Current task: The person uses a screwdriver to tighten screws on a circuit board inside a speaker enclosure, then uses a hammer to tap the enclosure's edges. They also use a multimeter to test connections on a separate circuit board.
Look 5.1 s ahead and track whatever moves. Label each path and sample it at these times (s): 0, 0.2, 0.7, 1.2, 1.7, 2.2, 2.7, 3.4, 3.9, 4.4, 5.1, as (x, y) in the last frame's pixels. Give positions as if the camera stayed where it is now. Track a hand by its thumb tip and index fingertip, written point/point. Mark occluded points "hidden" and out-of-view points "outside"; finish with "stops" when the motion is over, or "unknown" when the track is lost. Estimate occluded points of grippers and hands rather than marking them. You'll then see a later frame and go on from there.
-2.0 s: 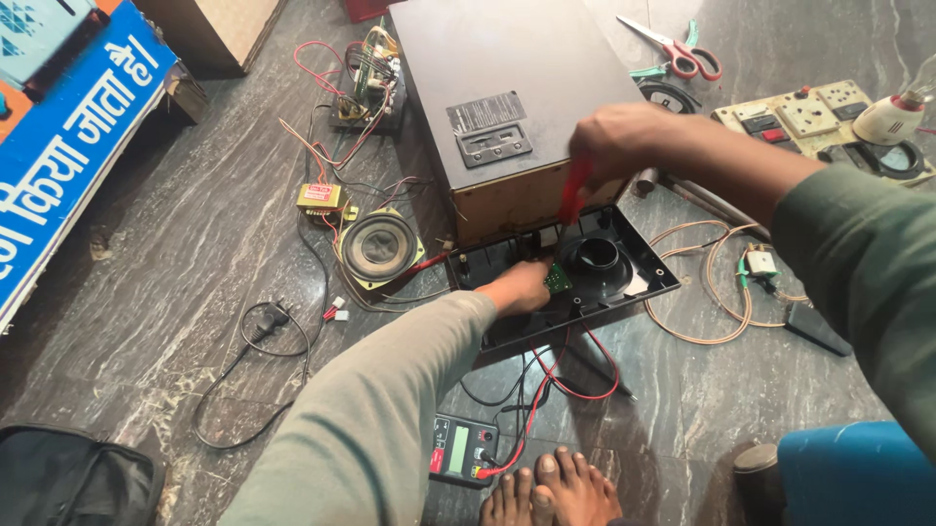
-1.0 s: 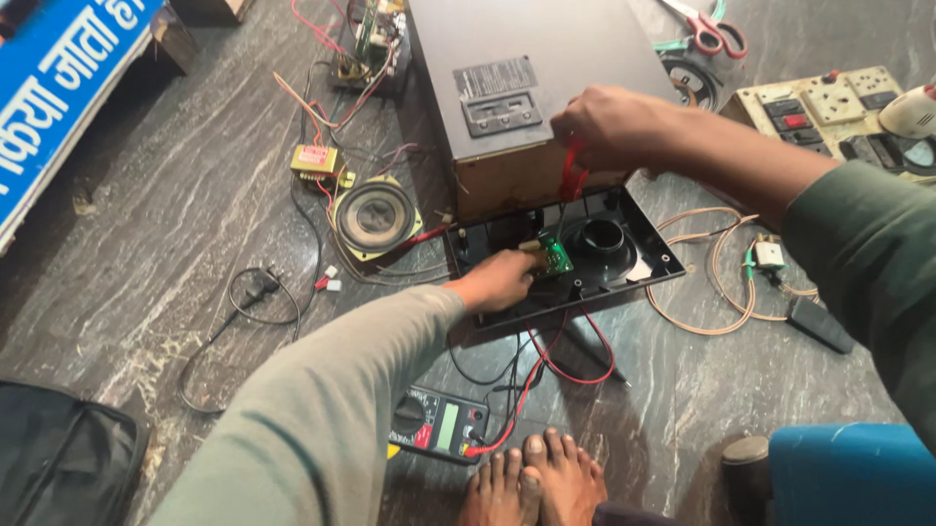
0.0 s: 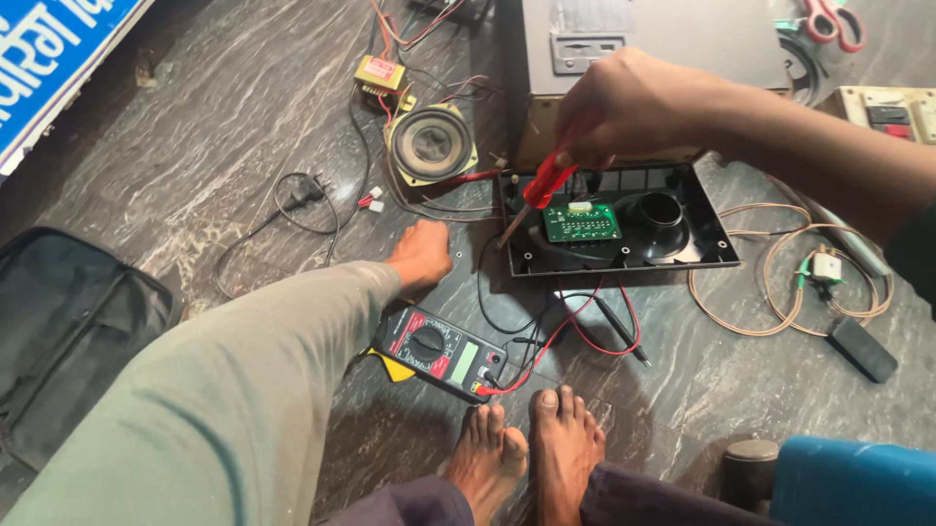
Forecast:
red-handled screwdriver: (543, 187) (537, 192) (544, 181) (571, 158) (595, 139) (594, 132) (601, 129) (599, 138) (603, 147) (619, 136) (616, 131)
small metal screw: hidden hidden hidden (462, 216) (502, 185) (497, 174) (497, 173) (500, 181) (505, 171) (509, 177) (507, 157)
left hand: (438, 257)/(438, 251) (470, 267)/(449, 252) (460, 257)/(453, 253) (457, 210)/(461, 206) (500, 194)/(503, 189) (498, 174)/(503, 169) (499, 168)/(503, 164) (502, 178)/(506, 173) (507, 165)/(511, 167) (506, 173)/(513, 171) (507, 154)/(509, 150)
right hand: (570, 160)/(569, 148) (558, 164)/(554, 157) (560, 161)/(568, 153) (598, 137)/(603, 133) (634, 114)/(634, 114) (633, 102)/(634, 113) (645, 97)/(645, 108) (643, 106)/(642, 116) (642, 122)/(639, 120) (665, 113)/(659, 116) (670, 107)/(661, 114)

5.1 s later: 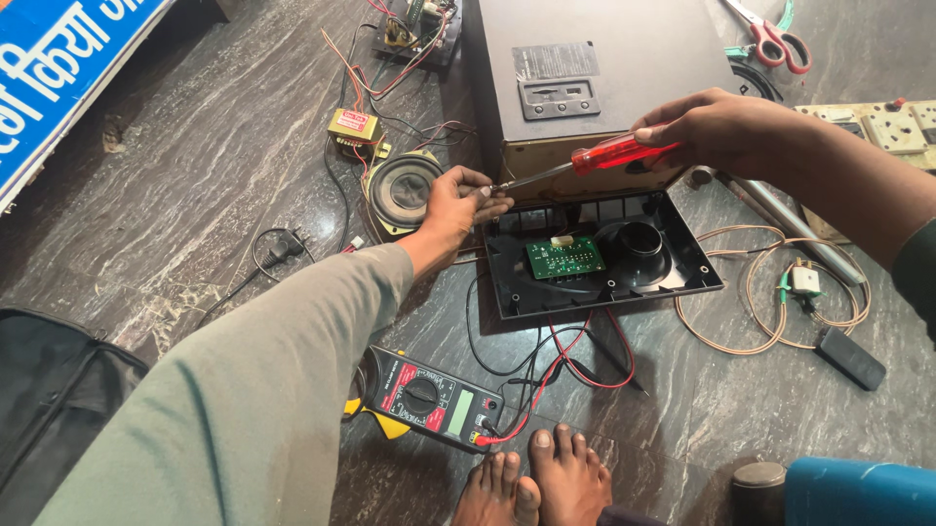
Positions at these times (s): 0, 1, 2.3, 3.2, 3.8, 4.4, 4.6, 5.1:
red-handled screwdriver: (591, 159) (604, 173) (588, 201) (569, 206) (571, 218) (562, 208) (568, 209) (581, 212)
left hand: (486, 186)/(488, 183) (488, 179)/(496, 174) (506, 274)/(541, 253) (558, 247)/(559, 232) (532, 271)/(540, 265) (536, 274)/(543, 265) (537, 287)/(540, 273) (540, 284)/(550, 261)
right hand: (640, 134)/(632, 140) (653, 143)/(651, 167) (595, 175)/(614, 167) (563, 195)/(576, 151) (558, 198)/(575, 173) (551, 190)/(553, 179) (560, 181)/(577, 174) (588, 174)/(617, 178)

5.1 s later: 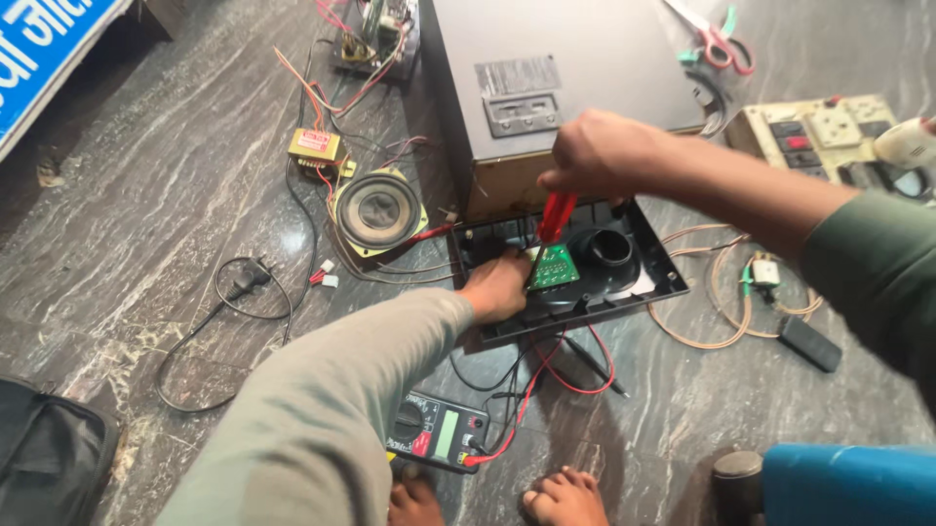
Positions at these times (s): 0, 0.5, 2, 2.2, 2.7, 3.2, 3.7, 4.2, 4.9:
red-handled screwdriver: (554, 219) (538, 226) (547, 233) (546, 222) (541, 221) (542, 218) (535, 227) (542, 226) (547, 222)
left hand: (518, 291)/(526, 267) (511, 293)/(509, 270) (511, 294)/(509, 281) (515, 292)/(512, 277) (512, 290)/(513, 273) (500, 290)/(501, 263) (502, 292)/(494, 280) (502, 293)/(496, 284) (508, 292)/(502, 278)
right hand: (558, 181)/(586, 184) (537, 243)/(542, 208) (546, 213)/(571, 188) (536, 232)/(528, 156) (540, 229)/(559, 179) (532, 235)/(530, 176) (529, 230)/(517, 185) (537, 224)/(524, 187) (560, 207)/(556, 190)

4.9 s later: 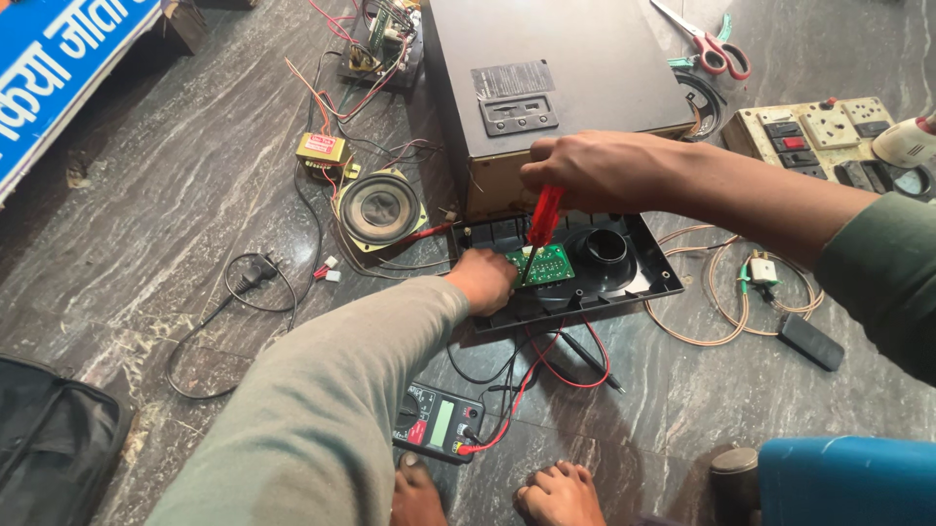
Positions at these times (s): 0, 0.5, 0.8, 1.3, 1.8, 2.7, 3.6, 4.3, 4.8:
red-handled screwdriver: (543, 221) (538, 222) (530, 225) (526, 237) (530, 234) (586, 356) (619, 339) stops
black plastic speaker panel with circuit board: (565, 270) (557, 268) (558, 264) (560, 269) (559, 269) (564, 267) (566, 246) (575, 228) (578, 226)
left hand: (509, 294)/(504, 280) (495, 291)/(488, 282) (503, 286)/(489, 277) (511, 293)/(497, 277) (510, 291)/(495, 283) (468, 309)/(459, 285) (501, 300)/(488, 266) (472, 275)/(452, 221) (471, 269)/(459, 217)
right hand: (556, 207)/(552, 190) (546, 217)/(558, 193) (538, 224)/(558, 189) (530, 218)/(554, 206) (539, 231)/(569, 212) (597, 363)/(603, 346) (618, 269)/(591, 243) (602, 239)/(598, 214) (609, 250)/(592, 202)

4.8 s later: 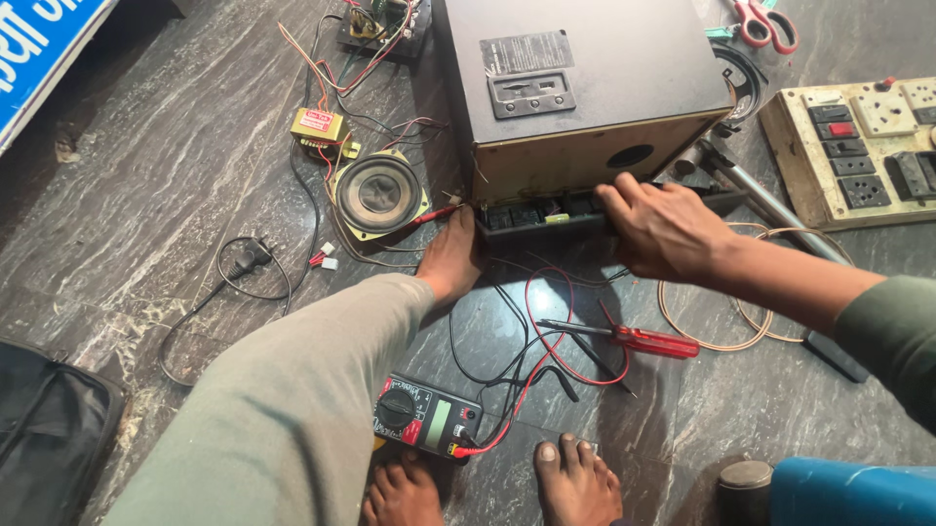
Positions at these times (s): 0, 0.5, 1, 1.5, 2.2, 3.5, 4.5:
black plastic speaker panel with circuit board: (592, 213) (597, 202) (596, 170) (593, 175) (587, 175) (580, 180) (591, 165)
left hand: (478, 253)/(468, 198) (494, 242)/(471, 214) (500, 231)/(457, 189) (488, 230)/(468, 207) (509, 214)/(457, 168) (511, 223)/(440, 143) (599, 162)/(572, 35)
right hand: (624, 241)/(609, 189) (627, 204)/(621, 177) (616, 188)/(608, 114) (598, 189)/(616, 107) (580, 199)/(600, 132) (655, 195)/(723, 83) (644, 182)/(693, 93)

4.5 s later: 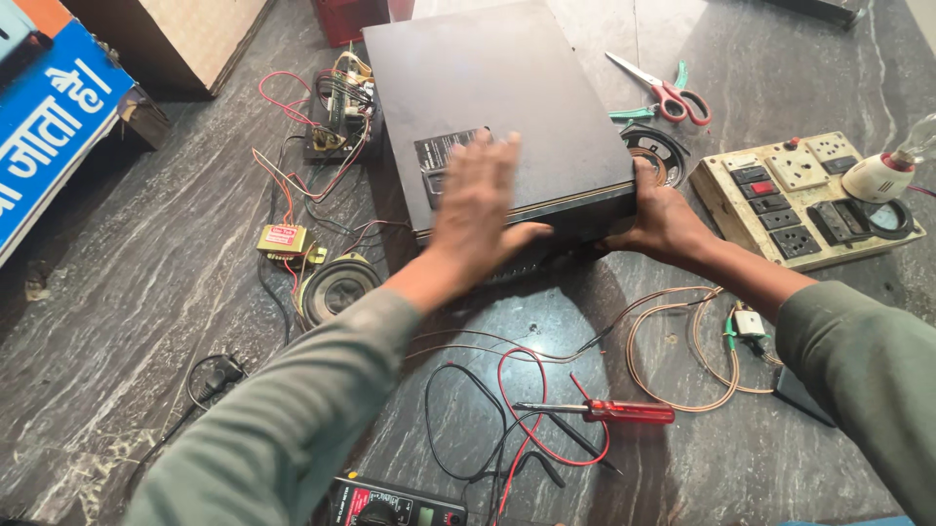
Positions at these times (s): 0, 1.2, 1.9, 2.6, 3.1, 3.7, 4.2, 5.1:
black plastic speaker panel with circuit board: (553, 234) (518, 254) (508, 242) (501, 248) (499, 247) (495, 240) (521, 239) (521, 238)
metal-handled hammer: hidden (654, 232) (672, 249) (714, 274) (720, 268) (707, 194) (678, 199) (729, 134)
round black speaker driver with copper centre: (654, 156) (654, 156) (649, 168) (654, 200) (657, 159) (671, 222) stops
left hand: (556, 236)/(513, 132) (587, 244)/(540, 165) (604, 237)/(586, 162) (604, 233)/(583, 158) (605, 232)/(583, 158) (600, 229)/(583, 148) (588, 239)/(587, 140) (561, 248)/(584, 144)
right hand: (604, 245)/(633, 162) (644, 189)/(658, 203) (641, 264)/(659, 236) (661, 285)/(661, 256) (657, 240)/(657, 220) (677, 145)/(685, 142) (629, 217)/(631, 203) (656, 221)/(641, 218)

